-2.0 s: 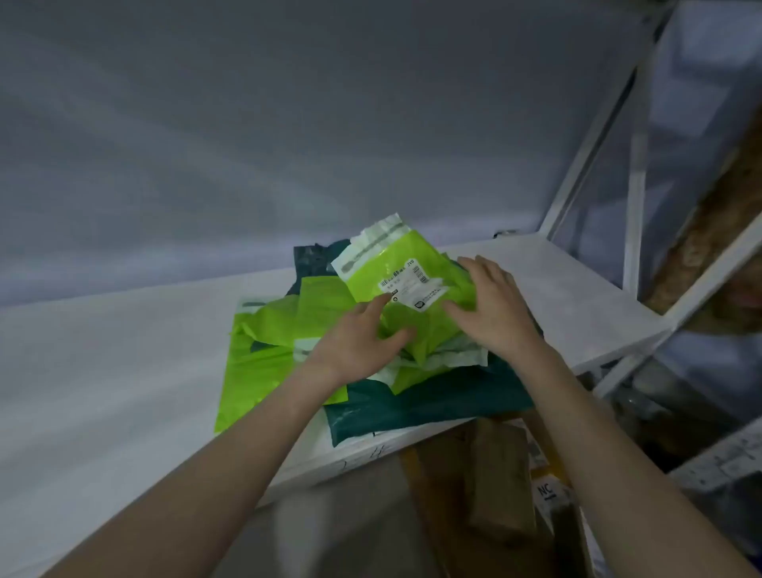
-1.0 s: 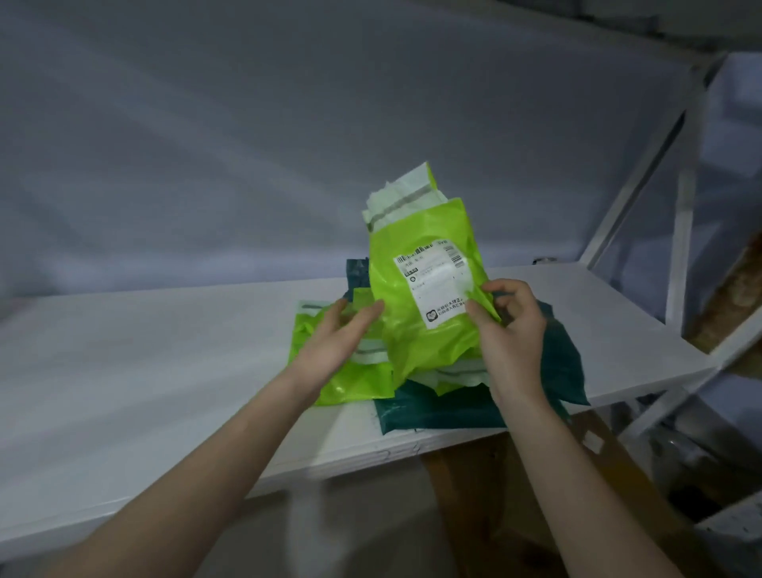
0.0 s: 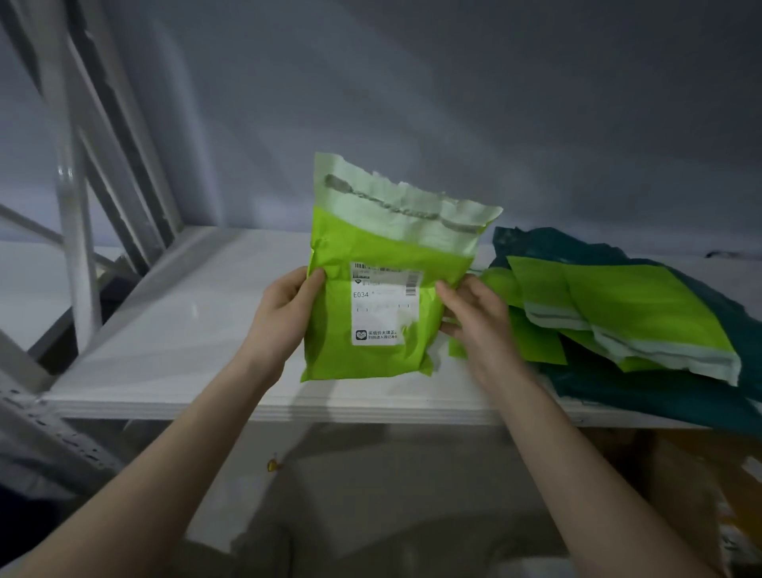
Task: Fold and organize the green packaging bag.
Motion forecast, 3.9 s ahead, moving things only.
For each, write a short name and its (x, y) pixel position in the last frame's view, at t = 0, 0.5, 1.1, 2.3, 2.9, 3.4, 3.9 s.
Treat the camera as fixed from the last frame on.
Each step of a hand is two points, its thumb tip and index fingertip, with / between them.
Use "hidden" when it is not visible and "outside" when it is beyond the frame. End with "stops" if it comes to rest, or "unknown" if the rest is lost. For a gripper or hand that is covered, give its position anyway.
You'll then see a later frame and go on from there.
lime green mailer bag with white labels: (383, 274) (376, 305) (372, 313) (374, 326) (374, 333) stops
left hand: (321, 269)/(341, 283) (315, 296)/(329, 312) (328, 298)/(317, 286) (360, 310)/(361, 311) (370, 330)/(358, 297) (366, 307)/(368, 283) (363, 300)/(333, 274)
right hand: (434, 287)/(436, 294) (433, 286)/(428, 302) (404, 313)/(423, 295) (390, 324)/(384, 305) (381, 331)/(388, 302) (370, 305)/(371, 282) (383, 302)/(406, 280)

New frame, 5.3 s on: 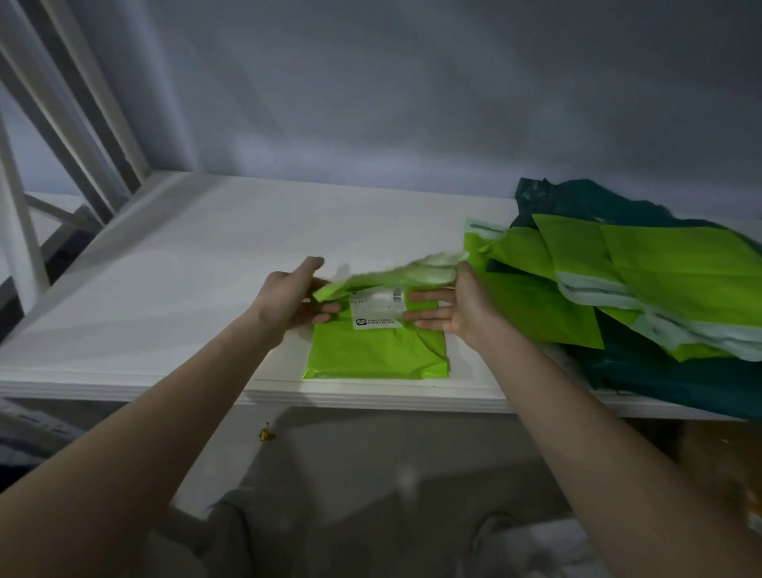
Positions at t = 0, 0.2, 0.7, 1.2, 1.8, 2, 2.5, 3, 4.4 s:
lime green mailer bag with white labels: (379, 322) (378, 335) (372, 317) (374, 318) (380, 320) (375, 320) (377, 320) (381, 320) (379, 293)
left hand: (325, 261)/(334, 289) (340, 293)/(338, 302) (339, 292)/(336, 272) (334, 296)/(336, 274) (370, 312)/(375, 287) (395, 344)/(401, 302) (401, 342)/(410, 302) (401, 343)/(411, 299) (323, 301)/(323, 268)
right hand: (452, 265)/(423, 280) (416, 282)/(415, 292) (404, 310)/(414, 291) (414, 311)/(414, 304) (420, 314)/(421, 297) (457, 309)/(444, 309) (422, 343)/(442, 333) (442, 279)/(427, 268) (362, 314)/(361, 287)

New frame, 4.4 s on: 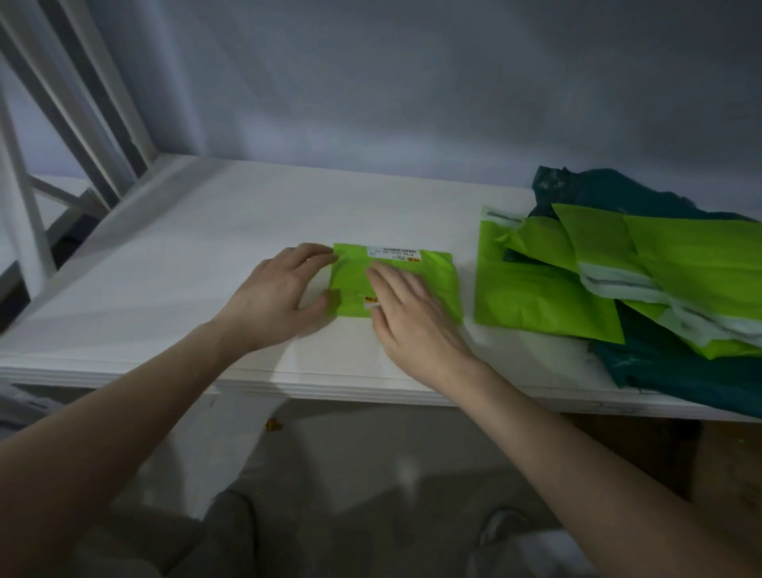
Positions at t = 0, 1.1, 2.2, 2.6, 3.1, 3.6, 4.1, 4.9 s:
lime green mailer bag with white labels: (393, 282) (394, 284) (405, 285) (407, 284) (368, 290) (292, 269) (189, 242) (123, 234)
left hand: (335, 290)/(335, 255) (345, 323)/(339, 302) (418, 333)/(407, 306) (420, 335)/(407, 312) (397, 319)/(389, 312) (314, 290)/(303, 253) (222, 268)/(213, 235) (190, 242)/(178, 210)
right hand: (375, 305)/(374, 277) (360, 324)/(369, 304) (425, 325)/(434, 316) (434, 343)/(447, 326) (411, 320)/(412, 297) (323, 289)/(323, 260) (229, 279)/(234, 247) (217, 254)/(218, 217)

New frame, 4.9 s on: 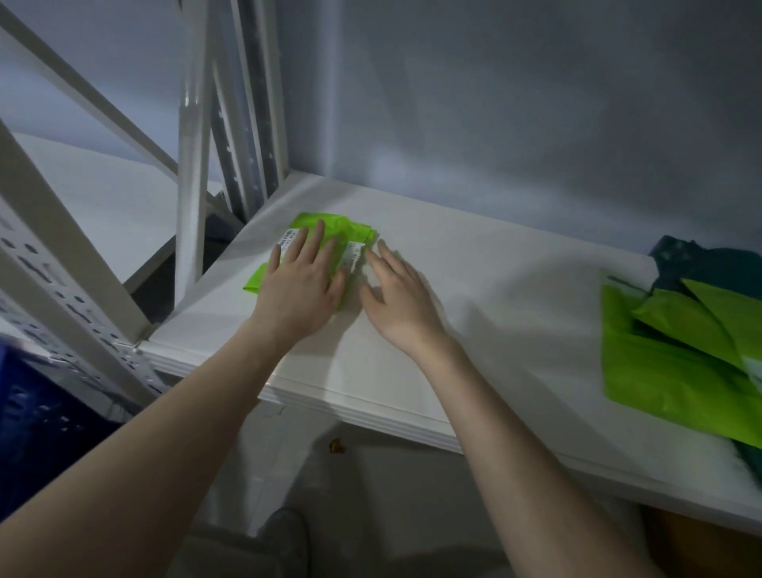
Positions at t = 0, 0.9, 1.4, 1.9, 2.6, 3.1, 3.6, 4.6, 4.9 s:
lime green mailer bag with white labels: (313, 256) (334, 262) stops
plain lime green mailer bag: outside outside outside outside outside outside (721, 315) (535, 366) (558, 364)
left hand: (345, 266)/(331, 232) outside/(719, 302) outside outside outside unknown
right hand: (363, 280)/(366, 244) outside outside outside outside outside (715, 305)/(717, 304) (562, 355)/(579, 339) (535, 371)/(514, 357)

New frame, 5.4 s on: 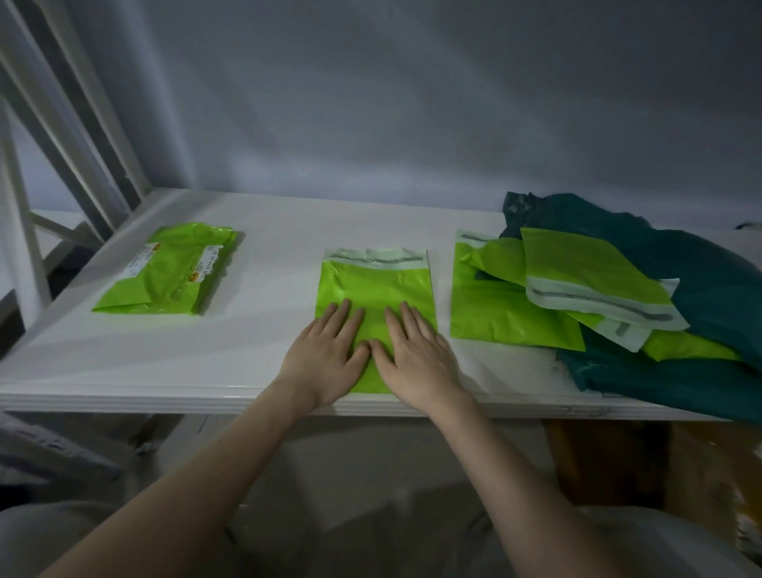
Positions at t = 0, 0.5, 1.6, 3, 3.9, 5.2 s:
left hand: (368, 345)/(361, 304) (356, 268)/(353, 246) (340, 258)/(323, 241) (320, 275)/(334, 277) (339, 294)/(337, 297) (355, 301)/(347, 279)
right hand: (372, 338)/(387, 302) (386, 276)/(393, 249) (412, 271)/(422, 254) (446, 279)/(428, 291) (405, 312)/(408, 302) (392, 306)/(398, 288)

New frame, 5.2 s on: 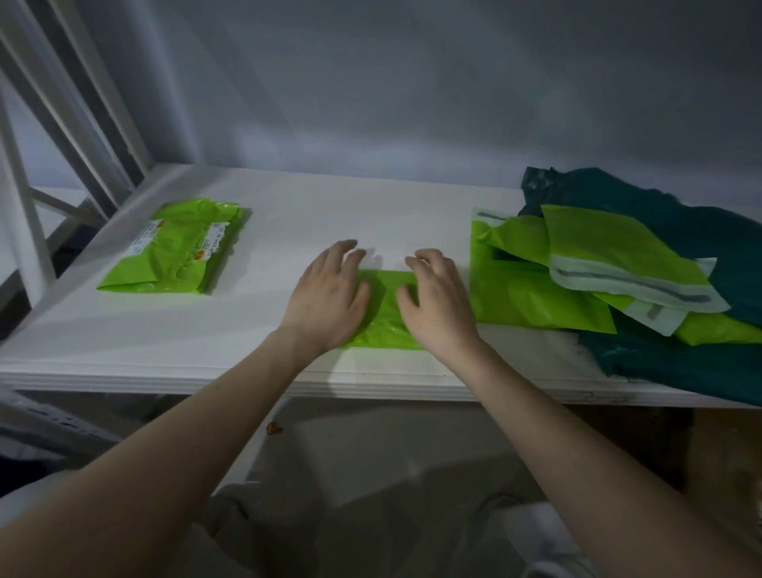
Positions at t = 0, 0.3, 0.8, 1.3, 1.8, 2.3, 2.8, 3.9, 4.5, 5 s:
plain lime green mailer bag: (383, 309) (380, 309) (378, 308) (382, 300) (379, 292) (393, 292) (395, 290) (398, 290) (402, 314) (368, 308)
left hand: (367, 281)/(358, 258) (371, 303)/(367, 288) (368, 299)/(374, 267) (383, 287)/(347, 247) (344, 287)/(350, 270) (336, 360)/(344, 327) (341, 347)/(337, 327) (362, 339)/(351, 320) (376, 322)/(350, 300) (343, 291)/(328, 267)
right hand: (406, 286)/(411, 268) (380, 294)/(378, 268) (379, 301)/(383, 270) (389, 289)/(407, 257) (388, 276)/(400, 256) (354, 344)/(362, 323) (354, 343)/(361, 322) (422, 339)/(440, 323) (437, 302)/(446, 296) (381, 302)/(402, 253)

